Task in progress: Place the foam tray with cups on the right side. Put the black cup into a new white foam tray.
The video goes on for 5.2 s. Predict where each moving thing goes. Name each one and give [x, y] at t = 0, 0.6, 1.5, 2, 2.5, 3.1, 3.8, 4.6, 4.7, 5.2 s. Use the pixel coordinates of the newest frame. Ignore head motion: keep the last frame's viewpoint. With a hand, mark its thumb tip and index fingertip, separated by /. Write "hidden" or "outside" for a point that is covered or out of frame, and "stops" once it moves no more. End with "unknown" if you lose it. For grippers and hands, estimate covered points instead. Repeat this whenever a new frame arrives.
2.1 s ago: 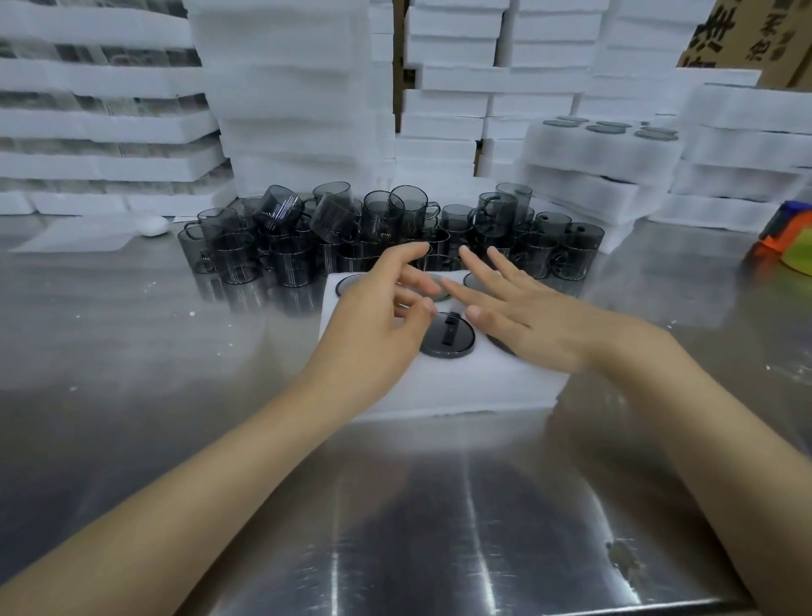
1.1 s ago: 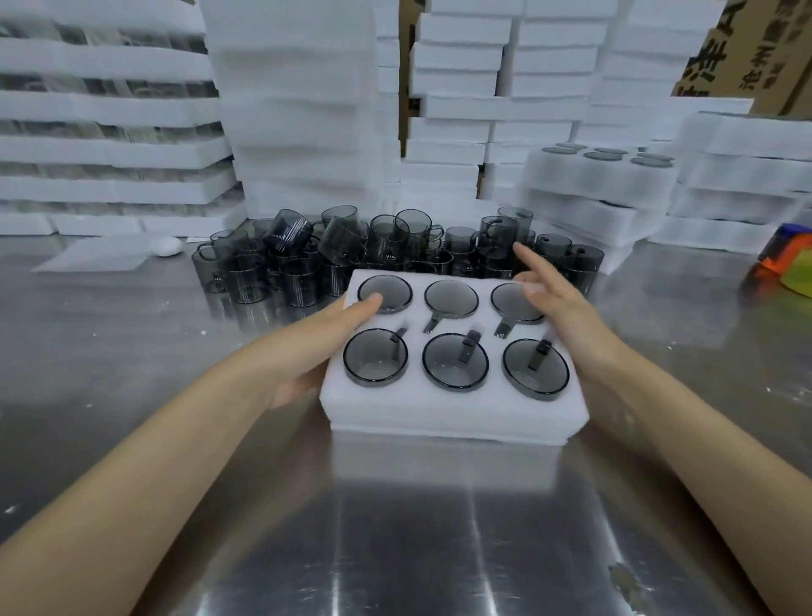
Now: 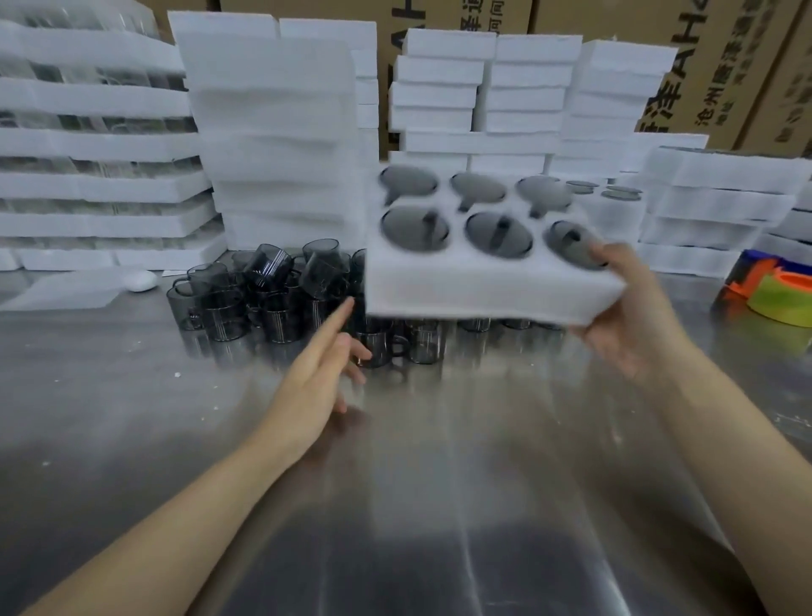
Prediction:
white foam tray filled with six cups: [488, 245] [565, 176] [582, 172] stops
white six-pocket foam tray: [418, 241] [418, 241] [418, 241] [415, 239] [426, 227] [462, 137] [388, 425] [439, 415] stops
left hand: [341, 324]/[350, 294] [359, 339]/[381, 332] [363, 356]/[379, 329] [371, 356]/[382, 322] [370, 356]/[383, 321] [371, 354]/[383, 318] [260, 312]/[272, 310] [325, 323]/[342, 368] stops
right hand: [584, 244]/[560, 228] [610, 142]/[611, 152] [454, 225]/[437, 230] [437, 253]/[442, 259] [436, 245]/[433, 251] [463, 160]/[455, 162] [486, 303]/[463, 283] [502, 288]/[490, 257] [500, 284]/[490, 254] [489, 283]/[488, 261]

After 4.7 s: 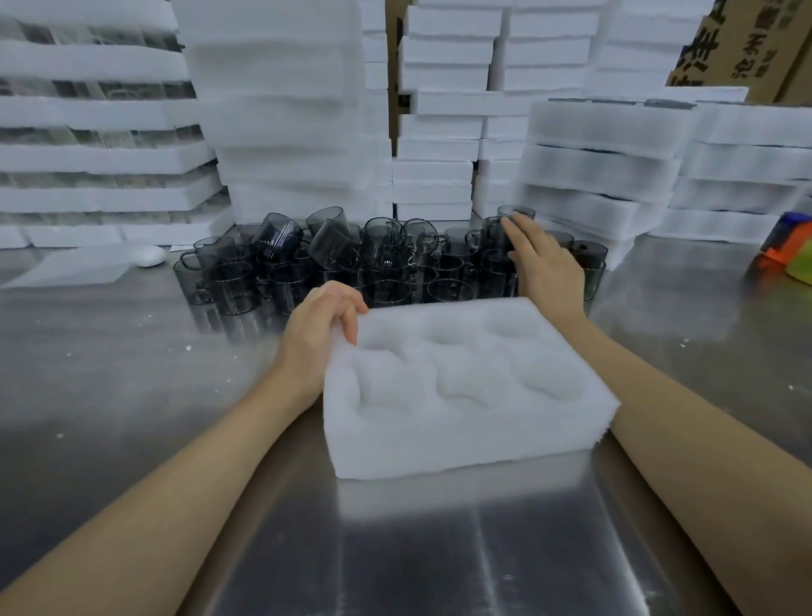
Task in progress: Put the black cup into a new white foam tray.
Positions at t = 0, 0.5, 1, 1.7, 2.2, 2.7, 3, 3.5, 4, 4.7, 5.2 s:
smoky black glass cup: [497, 236] [495, 247] [497, 181] [365, 278] [382, 291] [379, 329] stops
smoky black glass cup: hidden hidden hidden hidden [499, 273] [499, 273] [499, 273] [499, 273] [501, 279] [448, 247] [439, 277]
left hand: [336, 292]/[358, 337] [338, 292]/[355, 342] [338, 291]/[376, 308] [376, 306]/[344, 252] [313, 266]/[359, 276] [323, 279]/[367, 292] [357, 305]/[373, 292] [362, 319]/[367, 280] [348, 313]/[363, 288] [350, 309]/[366, 301] [349, 310]/[366, 304]
right hand: [522, 251]/[511, 219] [510, 251]/[509, 227] [489, 180]/[505, 213] [404, 287]/[376, 239] [380, 313]/[367, 241] [364, 336]/[355, 273] [358, 361]/[355, 298] [547, 268]/[531, 255] [503, 304]/[503, 282] [455, 278]/[471, 266] [442, 305]/[440, 226]

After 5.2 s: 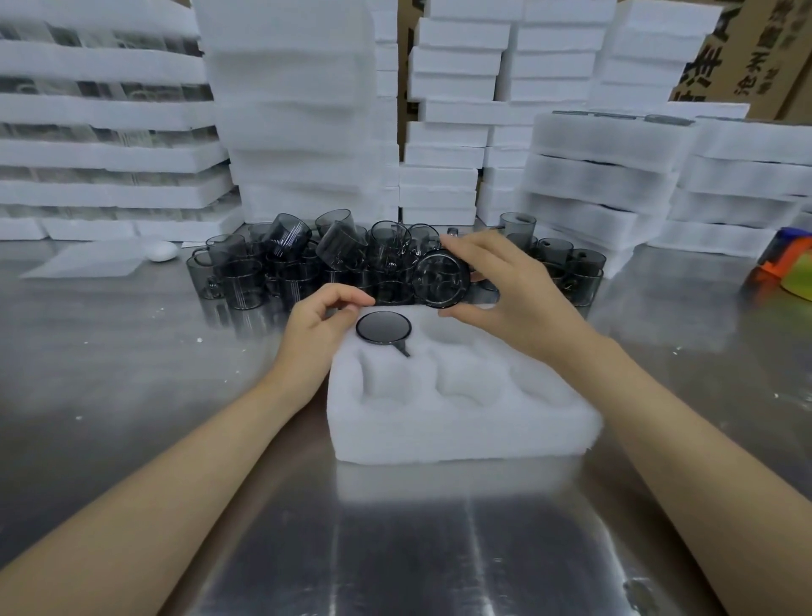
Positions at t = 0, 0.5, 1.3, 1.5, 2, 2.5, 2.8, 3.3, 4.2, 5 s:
smoky black glass cup: [440, 278] [460, 268] [447, 321] stops
smoky black glass cup: [540, 284] [540, 284] [540, 284] [540, 284] [540, 284] [538, 287] [545, 273] [490, 272] [515, 245] [506, 303]
right hand: [442, 306]/[442, 231] [448, 296]/[469, 223] [446, 284]/[424, 270] [439, 314]/[423, 301] [561, 303]/[565, 269] [527, 303]/[532, 297] [523, 294]/[540, 265] [472, 298]/[486, 239] [491, 271]/[510, 212] [515, 297]/[493, 272]

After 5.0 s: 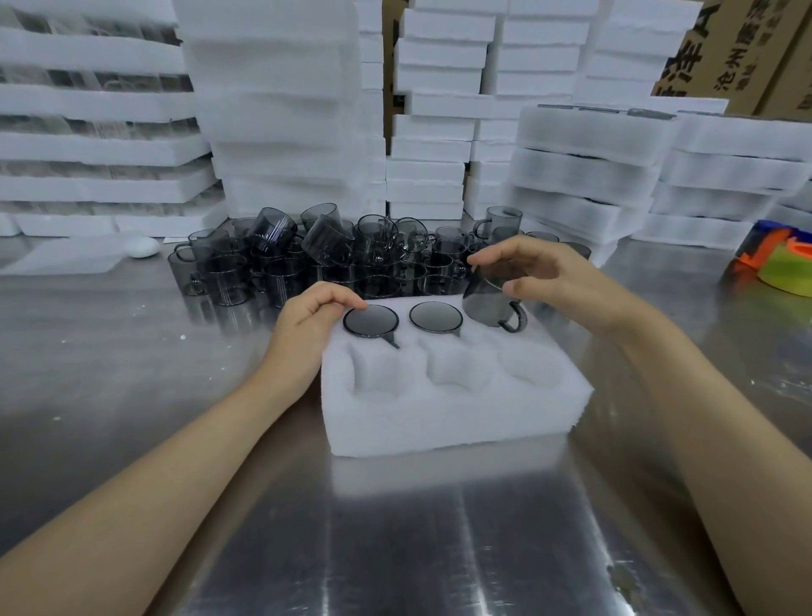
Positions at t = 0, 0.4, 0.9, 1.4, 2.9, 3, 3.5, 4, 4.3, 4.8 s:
smoky black glass cup: [492, 295] [491, 297] [499, 300] [500, 304] [496, 313] stops
smoky black glass cup: hidden hidden hidden hidden [475, 283] [479, 283] [491, 235] [406, 296] [389, 293] [375, 311]
left hand: [337, 307]/[363, 306] [337, 307]/[363, 306] [338, 307]/[364, 305] [339, 307]/[363, 306] [339, 305]/[366, 307] [339, 305]/[365, 305] [339, 306]/[365, 307] [390, 331]/[394, 248] [399, 333]/[384, 253] [320, 276]/[350, 269]
right hand: [502, 290]/[480, 265] [503, 297]/[470, 266] [512, 294]/[474, 267] [496, 278]/[472, 265] [513, 278]/[508, 256] [501, 292]/[494, 270] [504, 261]/[510, 197] [445, 290]/[427, 253] [427, 290]/[409, 235] [405, 316]/[402, 306]

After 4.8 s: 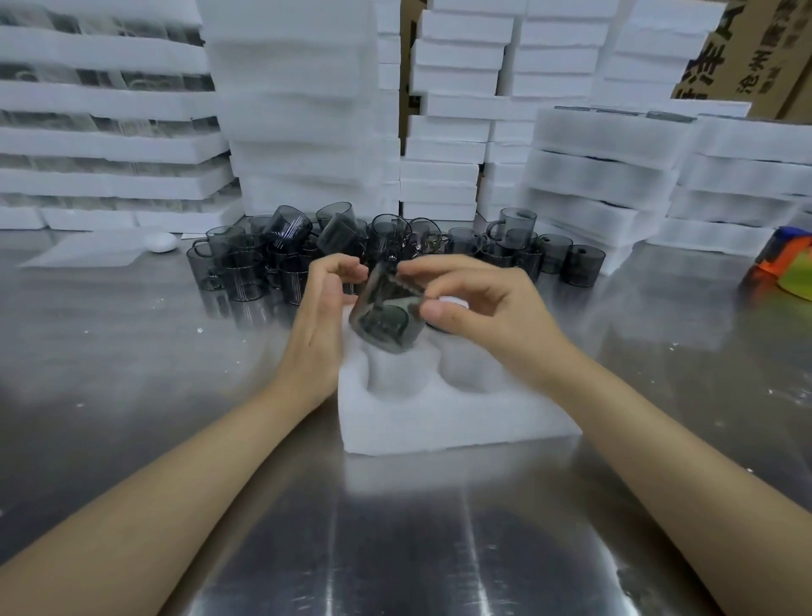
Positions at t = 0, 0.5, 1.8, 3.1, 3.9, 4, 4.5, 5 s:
smoky black glass cup: [388, 309] [397, 360] [392, 373] stops
smoky black glass cup: [516, 229] [516, 229] [516, 229] [532, 229] [460, 230] [444, 261] [437, 277] [461, 335]
left hand: [336, 273]/[365, 267] [354, 285]/[384, 300] [367, 309]/[387, 306] [364, 319]/[390, 313] [363, 318]/[387, 318] stops
right hand: [419, 314]/[416, 304] [406, 378]/[402, 367] [543, 264]/[532, 252] [536, 246]/[549, 246] [462, 262]/[492, 256] [435, 297]/[462, 280] [425, 316]/[440, 240] [438, 301]/[492, 319]

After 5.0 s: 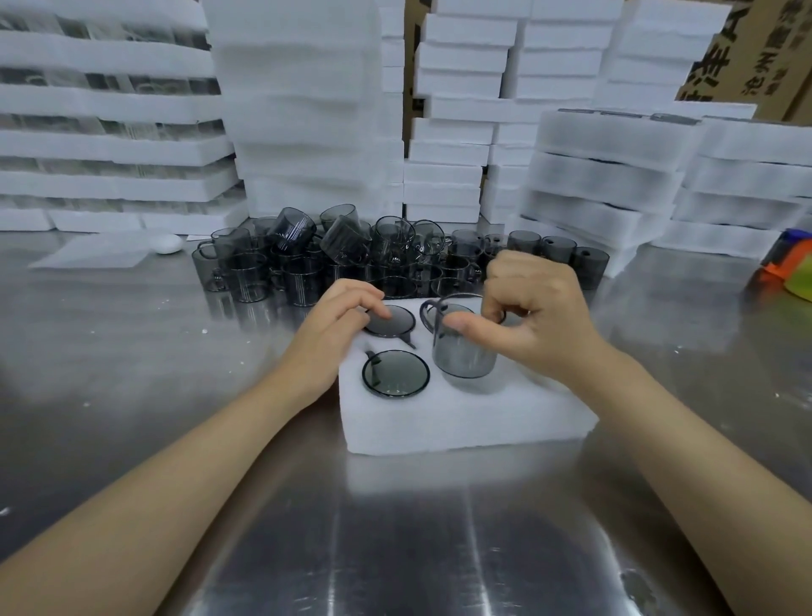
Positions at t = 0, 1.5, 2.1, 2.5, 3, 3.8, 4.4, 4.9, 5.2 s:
smoky black glass cup: [464, 337] [474, 364] stops
smoky black glass cup: [497, 266] [497, 266] [497, 266] [495, 267] [520, 259] [469, 259] [464, 266] [497, 256] [558, 345]
right hand: [441, 302]/[495, 321] [442, 360]/[475, 355] [553, 277]/[544, 289] [511, 282]/[503, 246] [534, 275]/[531, 267] [485, 269]/[492, 270] [487, 272]/[494, 278] [495, 249]/[517, 256] [500, 313]/[563, 317]

